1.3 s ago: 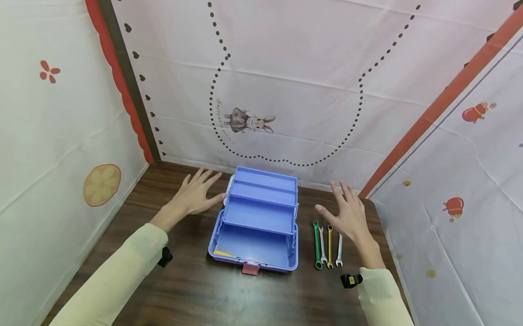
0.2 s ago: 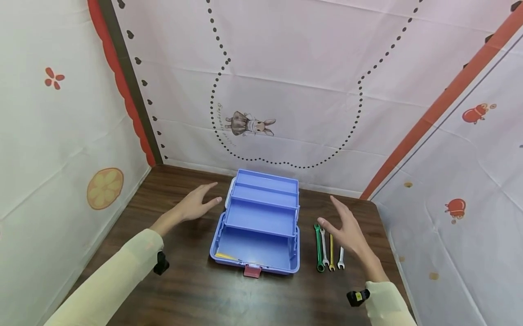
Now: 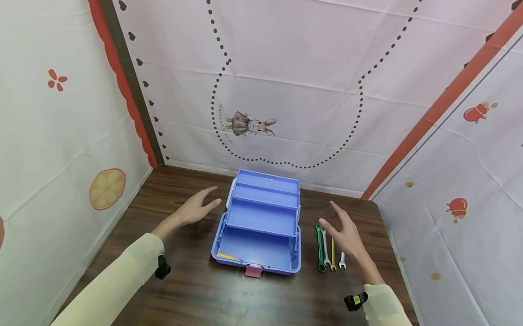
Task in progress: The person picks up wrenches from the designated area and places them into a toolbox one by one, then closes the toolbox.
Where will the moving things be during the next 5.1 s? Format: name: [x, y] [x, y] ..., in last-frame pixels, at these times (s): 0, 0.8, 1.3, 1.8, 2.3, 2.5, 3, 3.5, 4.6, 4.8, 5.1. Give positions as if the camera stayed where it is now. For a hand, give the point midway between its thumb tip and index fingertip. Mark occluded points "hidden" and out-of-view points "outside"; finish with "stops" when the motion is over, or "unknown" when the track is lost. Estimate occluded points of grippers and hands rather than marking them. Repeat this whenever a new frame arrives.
green combination wrench: [320, 248] [320, 248] [320, 248] [319, 243] [315, 241] [311, 241] stops
left hand: [214, 193] [220, 203] [222, 206] stops
right hand: [324, 212] [314, 230] [311, 236] [310, 240] [310, 240] [308, 242] stops

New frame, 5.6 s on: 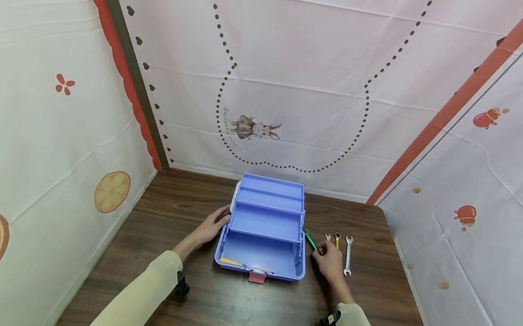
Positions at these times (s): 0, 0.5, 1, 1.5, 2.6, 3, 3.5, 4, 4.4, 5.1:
green combination wrench: [316, 248] [322, 245] [320, 228] [312, 224] [270, 219] [266, 222] [265, 224] [265, 225] [264, 227] [263, 229]
right hand: [314, 252] [319, 247] [317, 230] [306, 226] [265, 222] [260, 225] stops

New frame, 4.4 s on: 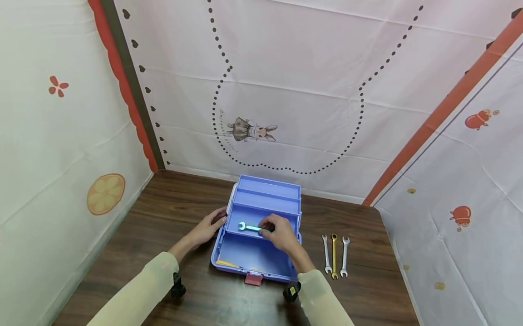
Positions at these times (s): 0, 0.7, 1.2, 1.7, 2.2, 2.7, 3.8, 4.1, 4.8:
right hand: [256, 230] [256, 229] [259, 225] [266, 226] [276, 227] [290, 229] [318, 233] [322, 235] [323, 244]

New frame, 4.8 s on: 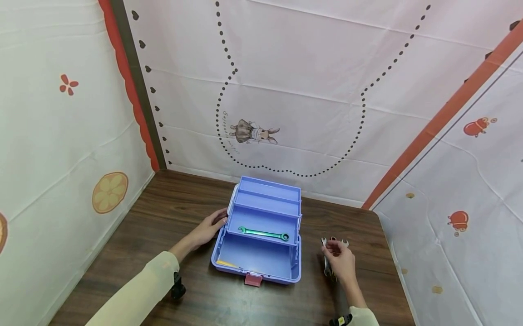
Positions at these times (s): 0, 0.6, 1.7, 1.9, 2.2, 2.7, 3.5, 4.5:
small silver wrench: [325, 258] [325, 257] [317, 253] stops
right hand: [322, 247] [319, 249] [312, 249] [312, 250] [311, 250] [313, 253] stops

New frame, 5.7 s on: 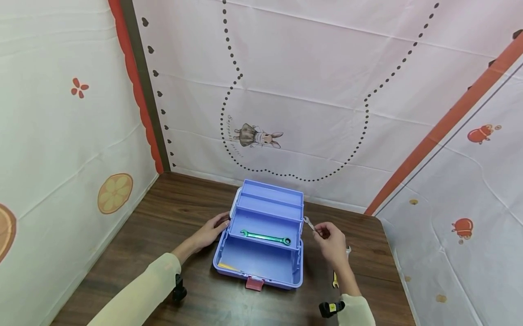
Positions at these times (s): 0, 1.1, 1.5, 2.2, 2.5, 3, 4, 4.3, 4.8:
small silver wrench: [315, 232] [284, 223] [277, 225] [262, 229] stops
right hand: [313, 232] [279, 224] [271, 226] [256, 230] [255, 230] [256, 232] [255, 232] [255, 232] [259, 228]

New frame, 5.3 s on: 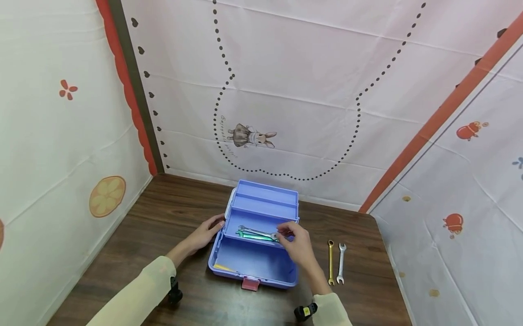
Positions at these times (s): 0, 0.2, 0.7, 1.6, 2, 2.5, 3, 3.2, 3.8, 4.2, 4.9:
gold combination wrench: [331, 263] [331, 263] [331, 263] [331, 263] [331, 263] [329, 263] [323, 259] stops
right hand: [274, 233] [284, 233] [308, 234] [328, 246] [327, 251] [328, 252] [321, 253] stops

